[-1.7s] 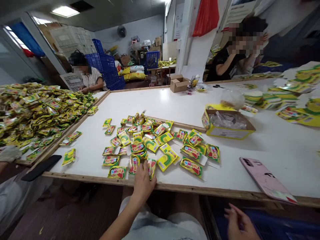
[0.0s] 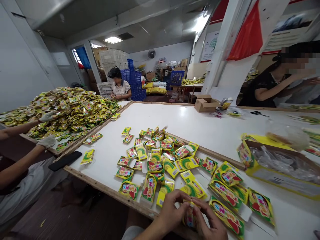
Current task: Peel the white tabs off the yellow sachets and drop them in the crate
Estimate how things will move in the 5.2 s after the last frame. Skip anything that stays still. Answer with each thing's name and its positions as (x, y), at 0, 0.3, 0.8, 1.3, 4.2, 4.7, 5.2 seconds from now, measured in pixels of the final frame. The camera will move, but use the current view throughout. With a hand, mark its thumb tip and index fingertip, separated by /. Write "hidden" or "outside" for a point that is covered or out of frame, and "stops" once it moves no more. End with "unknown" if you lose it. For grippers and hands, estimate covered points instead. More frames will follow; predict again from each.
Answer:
yellow sachet: (190, 215) (190, 214) hidden hidden outside stops
yellow sachet: (193, 191) (193, 191) (193, 191) (193, 191) (177, 201) (174, 199) (176, 202)
left hand: (190, 203)/(192, 202) (189, 199)/(192, 200) (189, 215)/(192, 207) (192, 219)/(194, 216) (195, 215)/(184, 191) (196, 217)/(183, 192) unknown

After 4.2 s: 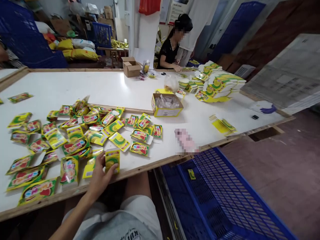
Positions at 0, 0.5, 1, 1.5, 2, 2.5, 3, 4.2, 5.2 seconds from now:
blue plastic crate: hidden hidden (227, 219) (206, 203) (203, 196) (136, 186) stops
yellow sachet: (112, 161) (112, 162) (113, 162) (114, 162) (109, 161) (104, 159) (107, 165) (103, 169) (105, 170)

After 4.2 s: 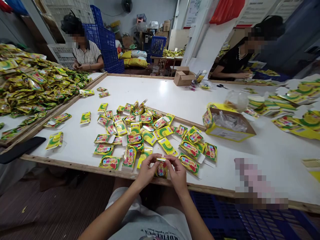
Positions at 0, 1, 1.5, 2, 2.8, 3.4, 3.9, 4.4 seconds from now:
yellow sachet: (130, 157) (130, 157) (130, 157) (136, 153) (163, 168) (162, 169) (163, 170) hidden
left hand: (160, 161)/(162, 157) (161, 164)/(164, 159) (141, 165)/(143, 162) (131, 157)/(133, 150) (163, 163)/(161, 154) (163, 161)/(164, 160) (163, 161)/(165, 161) (141, 155)/(141, 151)
right hand: (167, 161)/(165, 158) (173, 166)/(170, 163) (218, 195)/(217, 192) (155, 163)/(150, 158) (167, 165)/(168, 157) (167, 162)/(165, 160) (166, 162)/(164, 160) (219, 189)/(216, 184)

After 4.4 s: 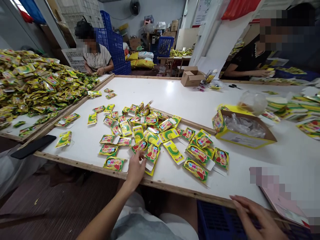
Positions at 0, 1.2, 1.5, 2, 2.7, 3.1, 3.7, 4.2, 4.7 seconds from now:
yellow sachet: (151, 153) (167, 171) (167, 173) (167, 174) hidden hidden hidden hidden hidden
yellow sachet: (150, 167) (150, 167) (150, 167) (150, 167) (165, 172) (160, 173) (159, 175) (160, 174) hidden
left hand: (145, 158)/(145, 153) (168, 165)/(168, 159) (169, 164)/(170, 161) (167, 167)/(171, 165) (160, 161)/(157, 156) (160, 167)/(161, 159) (160, 163)/(163, 160) (160, 161)/(162, 161) (142, 151)/(137, 144)
right hand: (232, 202)/(229, 196) (174, 162)/(172, 159) (172, 164)/(171, 162) (171, 168)/(169, 165) (173, 170)/(175, 164) (165, 162)/(164, 159) (165, 163)/(162, 160) (163, 162)/(161, 160) unknown

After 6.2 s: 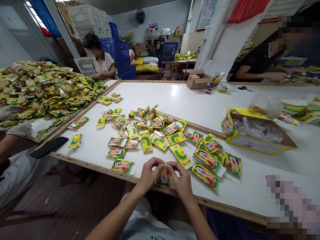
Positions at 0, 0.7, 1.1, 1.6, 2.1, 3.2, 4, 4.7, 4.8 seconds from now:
yellow sachet: (205, 175) (205, 175) (170, 175) (162, 174) (162, 175) hidden hidden hidden hidden
yellow sachet: (146, 141) (146, 141) (146, 141) (146, 141) (146, 141) (145, 141) (165, 175) stops
left hand: (164, 164)/(165, 164) (161, 166)/(163, 165) (169, 172)/(168, 163) (162, 167)/(163, 163) (163, 164)/(165, 164) (150, 146)/(144, 140) (165, 167)/(165, 163) (168, 164)/(168, 163) (168, 163)/(168, 162)
right hand: (168, 165)/(166, 164) (210, 182)/(215, 186) (183, 171)/(181, 171) (168, 166)/(167, 165) (167, 165)/(166, 164) unknown

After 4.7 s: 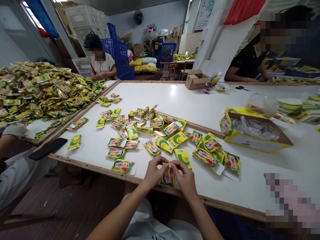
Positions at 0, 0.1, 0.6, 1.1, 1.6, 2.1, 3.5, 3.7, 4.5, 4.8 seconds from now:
yellow sachet: (152, 148) (152, 148) (152, 148) (154, 148) (163, 170) (164, 173) hidden hidden hidden hidden
yellow sachet: (122, 167) (122, 167) (122, 167) (122, 167) (122, 167) (122, 167) (126, 168) (125, 166) (157, 172) (157, 172)
left hand: (168, 163)/(169, 163) (169, 163)/(169, 162) (168, 164)/(170, 164) (153, 148)/(148, 143) (162, 163)/(156, 154) (161, 160)/(161, 156) (126, 167)/(130, 160) (126, 167)/(129, 165) (156, 168)/(157, 162) (156, 161)/(157, 157)
right hand: (172, 164)/(171, 163) (172, 163)/(171, 163) (170, 165)/(169, 164) (231, 191)/(230, 191) (167, 165)/(168, 160) (168, 161)/(169, 160) unknown

